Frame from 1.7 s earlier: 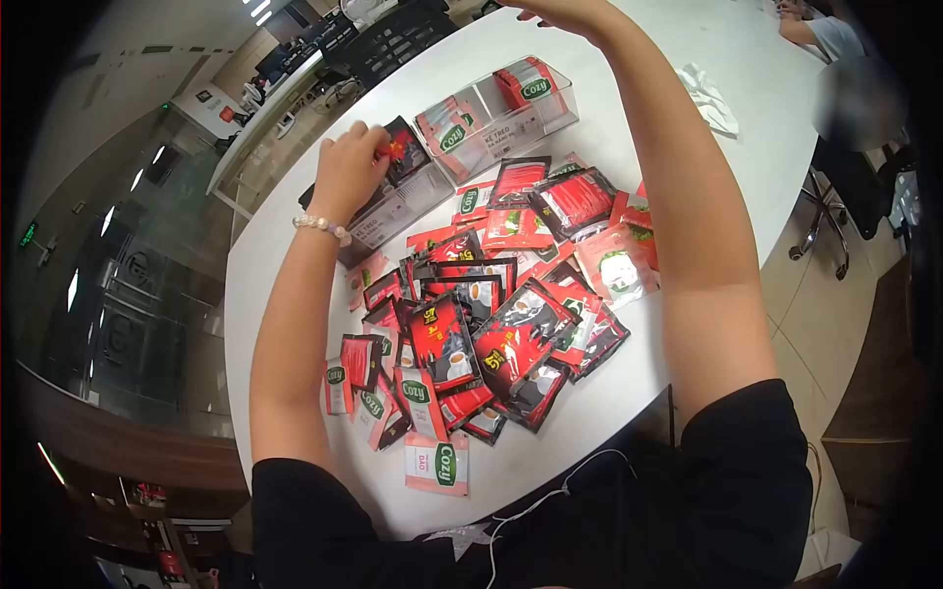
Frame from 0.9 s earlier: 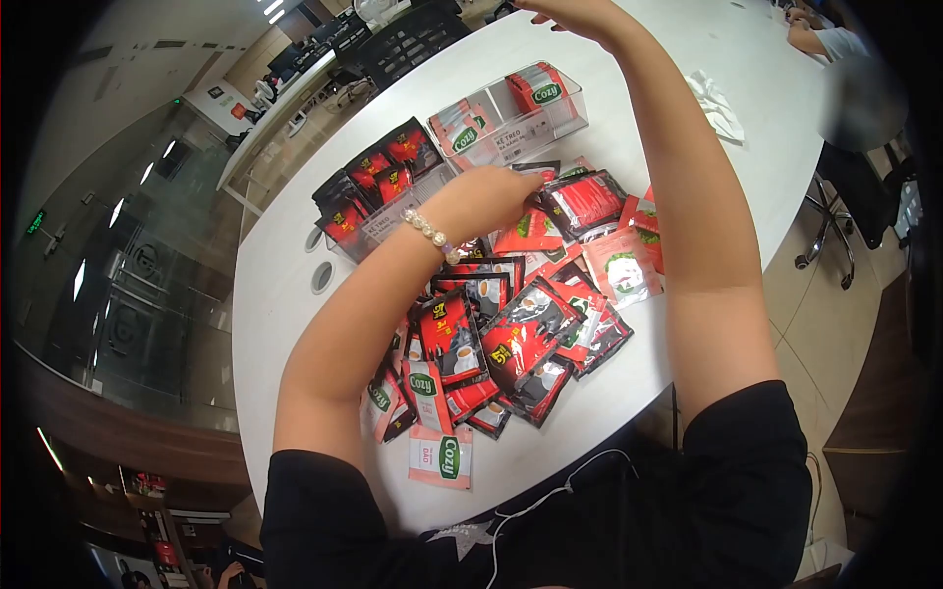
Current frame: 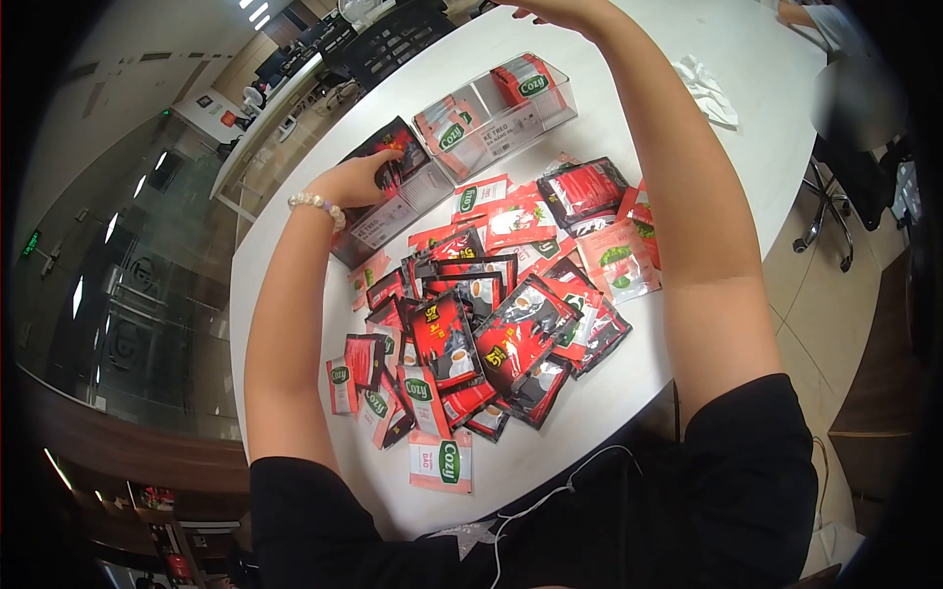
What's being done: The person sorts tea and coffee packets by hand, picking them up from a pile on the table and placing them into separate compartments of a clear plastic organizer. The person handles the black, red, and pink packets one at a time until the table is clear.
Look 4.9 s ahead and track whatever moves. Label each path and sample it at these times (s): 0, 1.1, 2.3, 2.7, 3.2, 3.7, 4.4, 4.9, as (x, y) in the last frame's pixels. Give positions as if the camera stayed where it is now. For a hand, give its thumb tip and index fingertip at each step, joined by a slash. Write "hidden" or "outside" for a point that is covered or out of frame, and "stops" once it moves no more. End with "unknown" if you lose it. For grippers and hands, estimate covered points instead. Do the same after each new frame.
black and red coffee packet: (389, 159) (357, 163) (328, 202) (324, 208) (308, 215) stops
red Cozy tea packet: (520, 222) (520, 222) (520, 222) (520, 222) (520, 222) (496, 206) (489, 57) (517, 84)
left hand: (380, 195)/(397, 161) (338, 159)/(334, 146) (339, 197)/(326, 174) (338, 191)/(323, 174) (325, 178)/(312, 163) (384, 198)/(387, 169) (399, 193)/(403, 181) (402, 206)/(408, 196)
right hand: outside (470, 5)/outside (365, 184)/(356, 156) (348, 187)/(336, 143) (528, 234)/(500, 199) (509, 204)/(478, 188) (506, 41)/(497, 39) (540, 76)/(528, 68)

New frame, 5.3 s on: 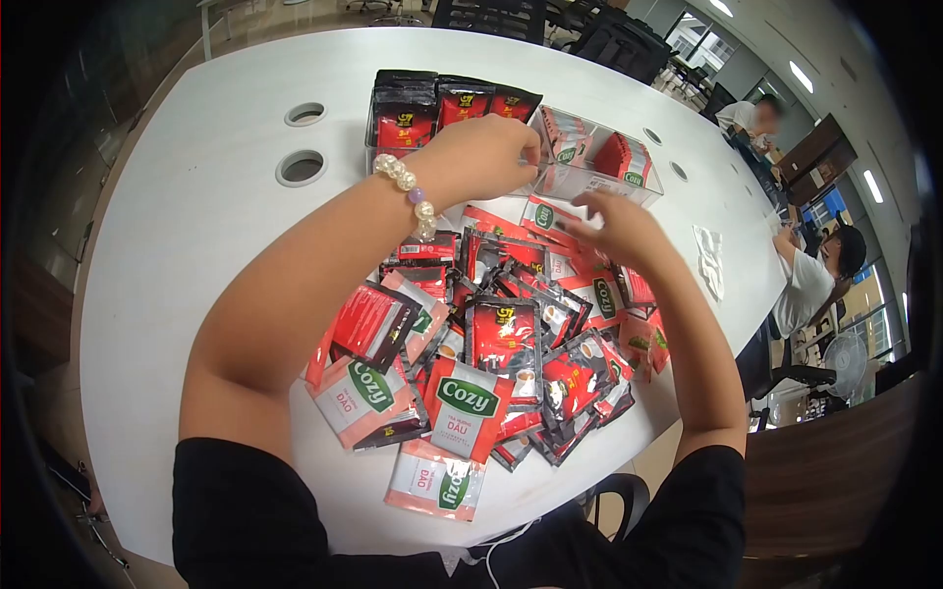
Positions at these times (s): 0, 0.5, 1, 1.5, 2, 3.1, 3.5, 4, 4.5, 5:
red Cozy tea packet: (548, 218) (561, 212) (642, 161) (630, 164) stops
black and red coffee packet: (635, 287) (635, 287) (635, 287) (635, 287) (634, 282) (464, 120) (456, 122) (456, 122) (456, 122) hidden
black and red coffee packet: (427, 247) (427, 247) (427, 247) (427, 247) (427, 247) (427, 247) (427, 247) (427, 247) (427, 246) (520, 70)
left hand: (527, 172)/(524, 161) (527, 174)/(524, 163) (520, 171)/(522, 163) (517, 172)/(519, 163) (516, 163)/(516, 152) (451, 94)/(451, 71) (454, 93)/(449, 71) (464, 84)/(461, 67) (464, 76)/(460, 68) (492, 46)/(500, 80)
right hand: (566, 226)/(581, 206) (573, 221)/(582, 205) (661, 167)/(659, 141) (659, 177)/(661, 168) (640, 310)/(626, 260) (468, 125)/(479, 115) (473, 145)/(488, 113) (462, 239)/(458, 230) (450, 243)/(458, 237) (553, 123)/(559, 110)

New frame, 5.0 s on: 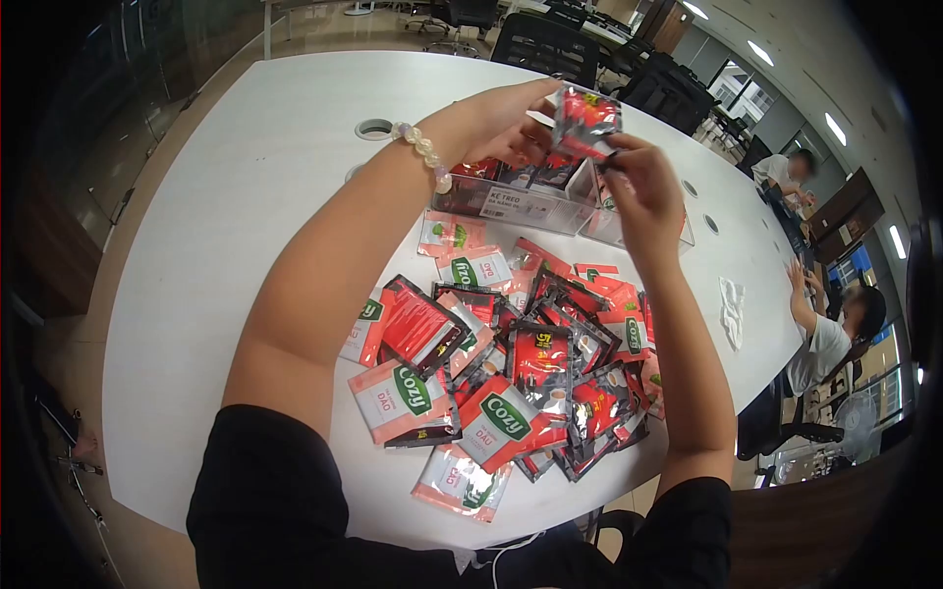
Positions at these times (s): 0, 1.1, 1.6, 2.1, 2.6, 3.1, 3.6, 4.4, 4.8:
black and red coffee packet: (585, 124) (521, 161) stops
red Cozy tea packet: (364, 327) (364, 327) (368, 322) (614, 172) (669, 215) stops
pink Cozy tea packet: (474, 271) (474, 271) (474, 271) (474, 271) (474, 271) (474, 271) (496, 273) (613, 199) (609, 195)
left hand: (562, 98)/(564, 128) (540, 113)/(548, 100) (565, 92)/(569, 80) (575, 30)/(581, 23) (589, 45)/(593, 38) (593, 50)/(596, 44) (603, 56)/(604, 51) (585, 58)/(592, 52) (581, 54)/(597, 47)
right hand: (607, 173)/(613, 162) (534, 164)/(551, 159) (376, 319)/(363, 280) (645, 190)/(643, 175) (692, 245)/(690, 232) (527, 266)/(532, 246) (501, 248)/(498, 237) (626, 206)/(629, 200) (612, 211)/(630, 184)

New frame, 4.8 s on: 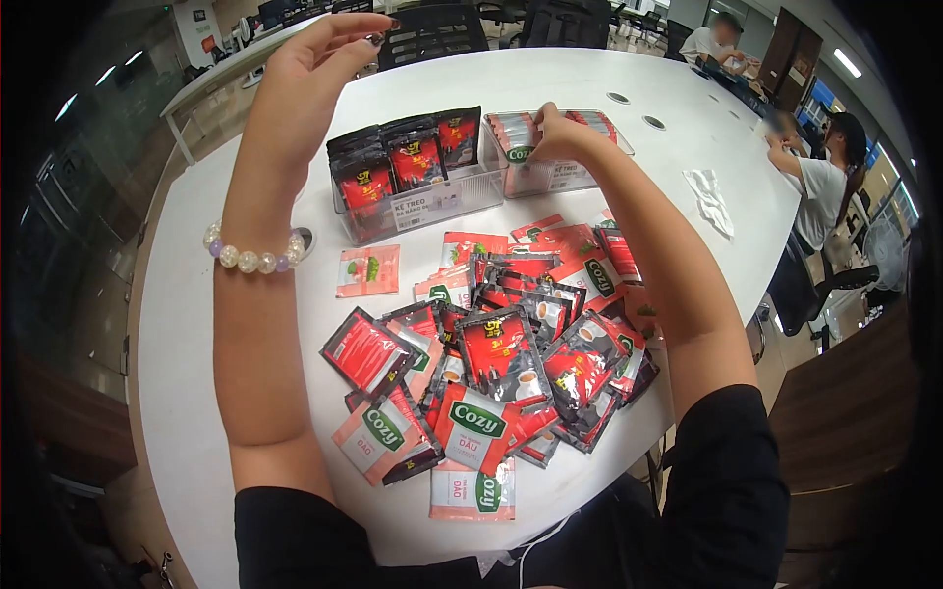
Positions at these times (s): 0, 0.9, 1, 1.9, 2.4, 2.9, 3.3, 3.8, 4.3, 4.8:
pink Cozy tea packet: (368, 269) (368, 269) (368, 269) (415, 171) (525, 148) (528, 158) stops
pink Cozy tea packet: (642, 311) (642, 311) (642, 311) (642, 311) (642, 311) (642, 311) (642, 311) (653, 327) (639, 304) (640, 246)
left hand: (362, 47)/(383, 27) (355, 43)/(375, 25) (356, 43)/(376, 23) (354, 40)/(374, 21) (472, 147)/(485, 131) (502, 230)/(499, 223) stops
right hand: (530, 160)/(539, 125) (534, 152)/(520, 121) (532, 142)/(523, 115) (427, 177)/(408, 155) (546, 145)/(539, 139) (551, 203)/(544, 195) (621, 314)/(608, 286) (660, 364)/(644, 313) (658, 339)/(627, 292) (649, 252)/(631, 235)

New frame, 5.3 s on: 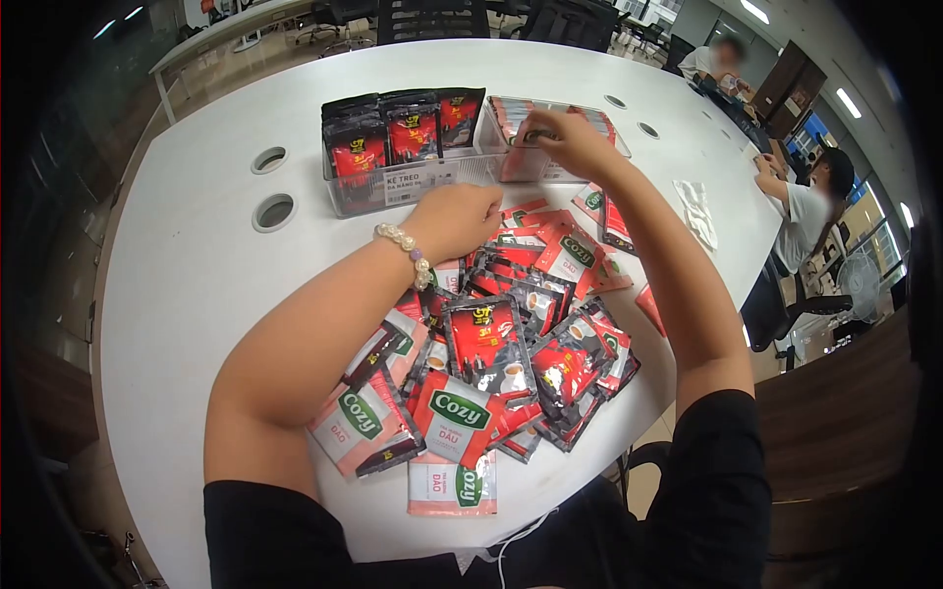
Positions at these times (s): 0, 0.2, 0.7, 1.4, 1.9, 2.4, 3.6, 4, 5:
red Cozy tea packet: (591, 202) (591, 202) (591, 202) (591, 202) (591, 202) (576, 181) (576, 144) stops
black and red coffee packet: (614, 222) (614, 222) (614, 222) (614, 222) (614, 222) (614, 222) (614, 222) (603, 227) (410, 134)
right hand: (540, 140)/(528, 130) (532, 134)/(519, 123) (591, 212)/(595, 183) (587, 224)/(575, 191) (583, 198)/(575, 179) (587, 168)/(588, 166) (574, 161)/(565, 124) (619, 250)/(596, 216) (431, 129)/(416, 90)

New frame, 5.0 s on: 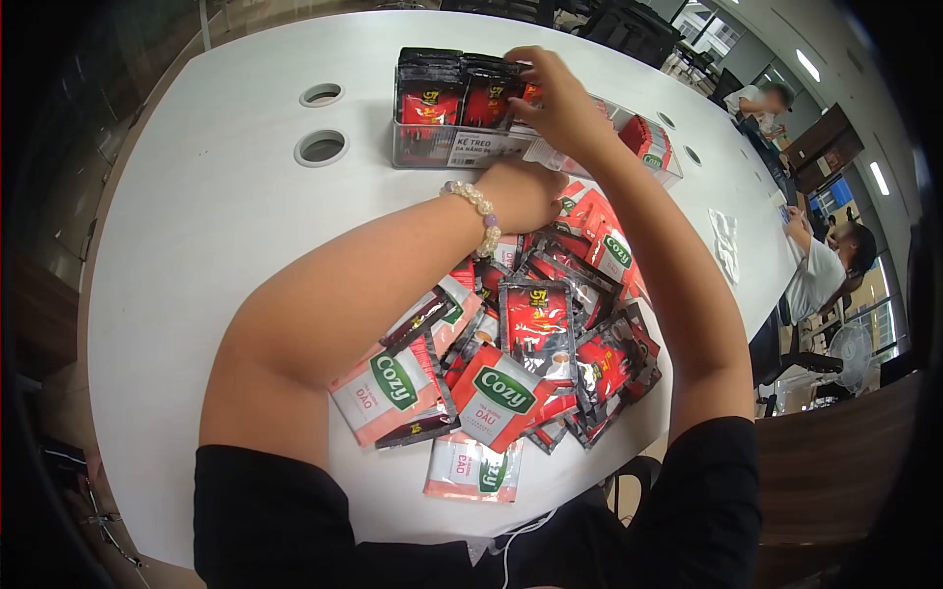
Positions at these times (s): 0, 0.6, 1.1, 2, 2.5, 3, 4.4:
black and red coffee packet: (536, 325) (536, 325) (532, 321) (536, 102) (535, 99) (535, 99) hidden
black and red coffee packet: hidden hidden (559, 252) (559, 252) (550, 261) (611, 141) (534, 97)
black and red coffee packet: hidden hidden hidden hidden hidden (577, 255) (602, 218)
right hand: (515, 100)/(510, 58) (562, 273)/(552, 235) (543, 352)/(543, 284) (545, 94)/(539, 70) (573, 229)/(563, 202) (636, 138)/(639, 116) (597, 205)/(582, 172)

